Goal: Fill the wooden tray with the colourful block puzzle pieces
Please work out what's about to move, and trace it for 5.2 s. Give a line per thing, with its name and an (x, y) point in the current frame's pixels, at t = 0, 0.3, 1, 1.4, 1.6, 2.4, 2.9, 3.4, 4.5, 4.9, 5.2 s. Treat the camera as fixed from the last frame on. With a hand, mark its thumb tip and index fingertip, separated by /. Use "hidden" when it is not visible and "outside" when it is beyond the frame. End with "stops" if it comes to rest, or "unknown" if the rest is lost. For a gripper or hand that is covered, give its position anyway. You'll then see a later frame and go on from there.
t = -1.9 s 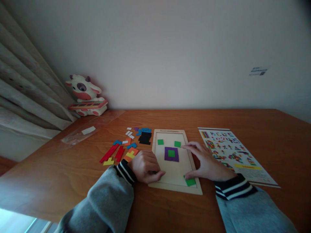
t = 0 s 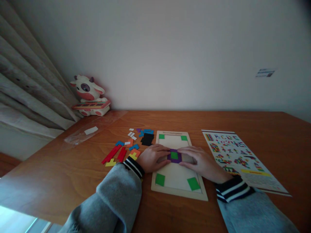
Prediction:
red T-shaped block: (123, 151) (123, 151) (123, 151) (123, 151) (123, 151) (121, 152) (126, 150) (165, 153) (167, 164) stops
left hand: (170, 163)/(173, 155) (169, 161)/(172, 154) (160, 178)/(172, 161) (165, 181)/(172, 163) (165, 182)/(172, 162) (127, 149)/(125, 148) (129, 151)/(127, 145) (168, 156)/(169, 150) (167, 173)/(169, 168) (169, 173)/(170, 166) (169, 174)/(171, 165)
right hand: (180, 163)/(176, 152) (181, 163)/(177, 151) (190, 178)/(183, 156) (183, 164)/(177, 159) (183, 164)/(177, 160) (187, 161)/(182, 158) (188, 160)/(183, 157) (187, 160)/(183, 157) (182, 160)/(177, 151) stops

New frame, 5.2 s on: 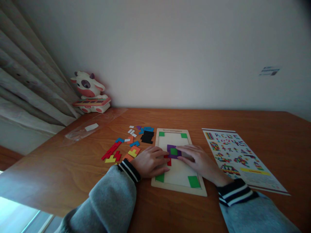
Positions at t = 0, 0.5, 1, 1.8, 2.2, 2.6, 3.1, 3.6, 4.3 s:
red T-shaped block: hidden hidden hidden (117, 146) (117, 147) (117, 147) (127, 144) (182, 154) (189, 154)
left hand: (168, 171)/(171, 162) (170, 166)/(174, 153) (170, 164)/(173, 154) (121, 146)/(120, 145) (121, 148)/(120, 143) (123, 149)/(122, 145) (131, 145)/(131, 144) (181, 157)/(179, 154) (168, 162)/(169, 157)
right hand: (180, 157)/(175, 149) (180, 157)/(175, 149) (179, 157)/(175, 150) (186, 156)/(181, 150) (186, 158)/(182, 151) (185, 158)/(182, 152) (185, 157)/(181, 153) (185, 156)/(182, 153) (189, 153)/(187, 149)

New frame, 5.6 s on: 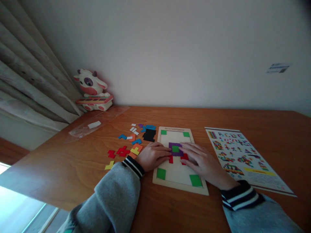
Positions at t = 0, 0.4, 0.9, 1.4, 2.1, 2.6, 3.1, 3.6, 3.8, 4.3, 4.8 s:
red T-shaped block: (122, 151) (122, 151) (122, 151) (122, 151) (119, 150) (118, 150) (141, 144) (169, 141) (169, 139) (168, 141) (169, 142)
left hand: (170, 159)/(173, 155) (170, 159)/(174, 155) (170, 159)/(174, 155) (148, 152)/(153, 148) (122, 150)/(127, 145) (119, 151)/(124, 147) (148, 145)/(148, 142) (169, 142)/(167, 141) (165, 142)/(168, 143) (167, 145)/(170, 144) (167, 148)/(172, 145)
right hand: (183, 160)/(179, 150) (182, 161)/(178, 152) (182, 160)/(178, 153) (186, 158)/(181, 152) (187, 158)/(182, 151) (187, 157)/(182, 152) (186, 155)/(182, 149) (173, 141)/(170, 140) (174, 140)/(171, 138) (184, 146)/(180, 145) (182, 158)/(177, 149)

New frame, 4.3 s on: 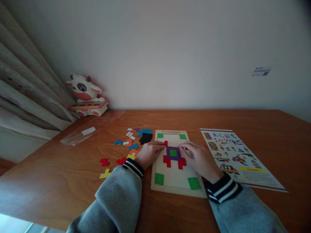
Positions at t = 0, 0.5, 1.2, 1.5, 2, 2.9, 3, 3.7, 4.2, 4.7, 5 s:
red T-shaped block: (104, 162) (104, 162) (104, 162) (104, 162) (104, 162) (104, 161) (105, 161) (178, 152) (188, 142) (182, 146) (181, 146)
left hand: (164, 148)/(167, 148) (164, 151)/(169, 148) (163, 152)/(170, 147) (162, 152)/(171, 148) (163, 153)/(170, 150) (106, 162)/(109, 158) (106, 162)/(109, 158) (175, 160)/(183, 157) (168, 153)/(173, 149) (165, 153)/(170, 150) (169, 155)/(172, 151)
right hand: (181, 149)/(178, 148) (180, 161)/(174, 152) (183, 155)/(177, 150) (183, 155)/(177, 151) (182, 156)/(178, 151) (189, 150)/(185, 142) (189, 149)/(186, 141) (181, 154)/(175, 148) (189, 144)/(188, 139) (187, 147)/(183, 148) (184, 149)/(178, 146)

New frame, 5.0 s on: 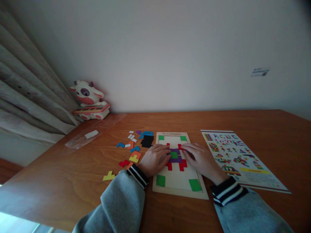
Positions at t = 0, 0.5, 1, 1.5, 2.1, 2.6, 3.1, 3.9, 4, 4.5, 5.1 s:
left hand: (170, 157)/(173, 153) (172, 161)/(176, 157) (171, 159)/(173, 156) (171, 159)/(174, 156) (172, 160)/(174, 156) (173, 162)/(174, 155) (173, 163)/(174, 155) (172, 161)/(174, 154) (171, 158)/(173, 152) (161, 150)/(165, 147) (141, 173)/(141, 163)
right hand: (185, 151)/(179, 147) (182, 152)/(177, 145) (181, 157)/(176, 151) (181, 157)/(176, 153) (181, 157)/(176, 152) (180, 161)/(177, 152) (180, 163)/(177, 152) (181, 159)/(179, 151) (182, 158)/(179, 150) (187, 155)/(184, 151) (196, 180)/(194, 166)

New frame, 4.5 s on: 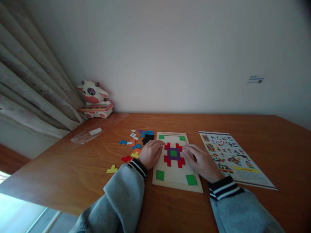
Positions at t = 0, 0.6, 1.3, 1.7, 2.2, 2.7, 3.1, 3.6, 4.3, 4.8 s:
left hand: (161, 148)/(165, 145) (142, 167)/(142, 159) (144, 165)/(145, 157) (138, 161)/(137, 150) (136, 166)/(139, 156) (139, 172)/(142, 162) (148, 162)/(146, 157) (148, 163)/(146, 156) (140, 146)/(136, 138) (140, 146)/(140, 143)
right hand: (185, 152)/(182, 149) (192, 175)/(190, 163) (191, 177)/(187, 165) (190, 173)/(186, 163) (191, 173)/(188, 165) (192, 168)/(188, 160) (187, 144)/(184, 139) (189, 147)/(187, 143) stops

